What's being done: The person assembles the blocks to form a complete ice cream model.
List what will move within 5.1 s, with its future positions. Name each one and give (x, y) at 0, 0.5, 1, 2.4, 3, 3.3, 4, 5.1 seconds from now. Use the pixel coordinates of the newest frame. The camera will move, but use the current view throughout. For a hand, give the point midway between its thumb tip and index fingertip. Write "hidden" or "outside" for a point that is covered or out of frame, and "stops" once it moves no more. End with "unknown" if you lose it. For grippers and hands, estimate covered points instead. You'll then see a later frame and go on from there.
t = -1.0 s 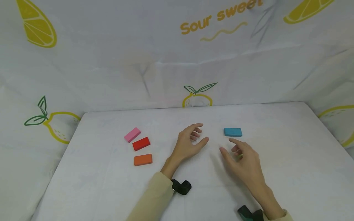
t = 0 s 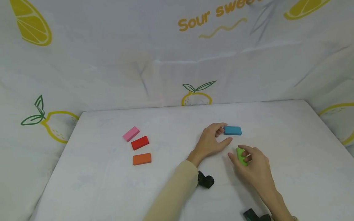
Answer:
blue block: (233, 130) (233, 130) (232, 130) (223, 134) (206, 135) (201, 138) (193, 143) (192, 150)
long light green block: (242, 159) (242, 159) (243, 159) (231, 160) (214, 163) (206, 165) (198, 167) (196, 168)
left hand: (234, 132) (233, 130) (233, 130) (225, 135) (208, 137) (203, 141) (195, 146) (194, 151)
right hand: (239, 152) (244, 153) (245, 155) (233, 155) (215, 159) (208, 161) (199, 163) (197, 163)

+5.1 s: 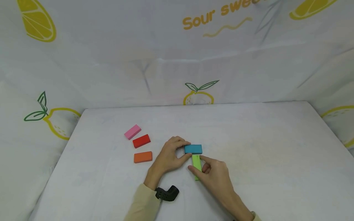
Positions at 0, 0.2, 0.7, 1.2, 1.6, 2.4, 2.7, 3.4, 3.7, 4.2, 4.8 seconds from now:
left hand: (195, 151) (194, 149) (194, 150) (194, 151) (195, 151) (195, 151) (195, 151) (171, 154) (152, 153) (136, 156) (142, 160)
right hand: (198, 163) (199, 163) (198, 163) (197, 164) (198, 164) (202, 149) stops

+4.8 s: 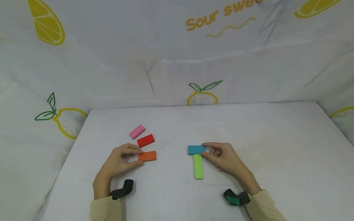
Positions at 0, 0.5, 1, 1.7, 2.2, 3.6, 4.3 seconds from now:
orange block: (147, 157) (147, 156) (150, 155) (165, 150) (178, 141) stops
left hand: (146, 159) (148, 159) (151, 159) (166, 153) (179, 144) stops

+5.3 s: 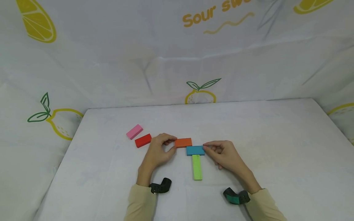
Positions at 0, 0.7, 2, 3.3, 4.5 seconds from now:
orange block: (183, 142) (187, 143) (192, 142) stops
left hand: (180, 144) (182, 143) (189, 143) stops
right hand: (207, 150) (207, 149) (207, 147) (206, 142) (205, 143)

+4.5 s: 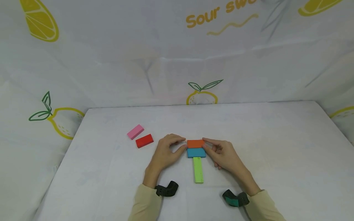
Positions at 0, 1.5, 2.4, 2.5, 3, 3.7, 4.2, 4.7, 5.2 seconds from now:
red block: (144, 141) (144, 141) (144, 141) (145, 141) (145, 141) (156, 140) (157, 141) (159, 140) (166, 139)
left hand: (190, 144) (151, 136) (147, 141) (147, 142) (149, 143) (160, 143) (159, 143) (159, 144) (166, 142)

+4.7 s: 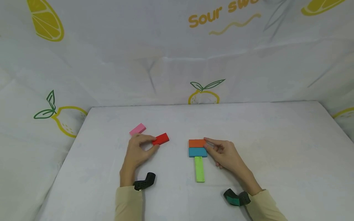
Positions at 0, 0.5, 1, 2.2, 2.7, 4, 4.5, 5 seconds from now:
red block: (160, 139) (168, 139) (177, 139) (182, 134) (184, 135) (190, 136) (194, 136) (196, 136)
left hand: (161, 143) (168, 142) (177, 141) (181, 135) (184, 136) (187, 136) (190, 136) (192, 135)

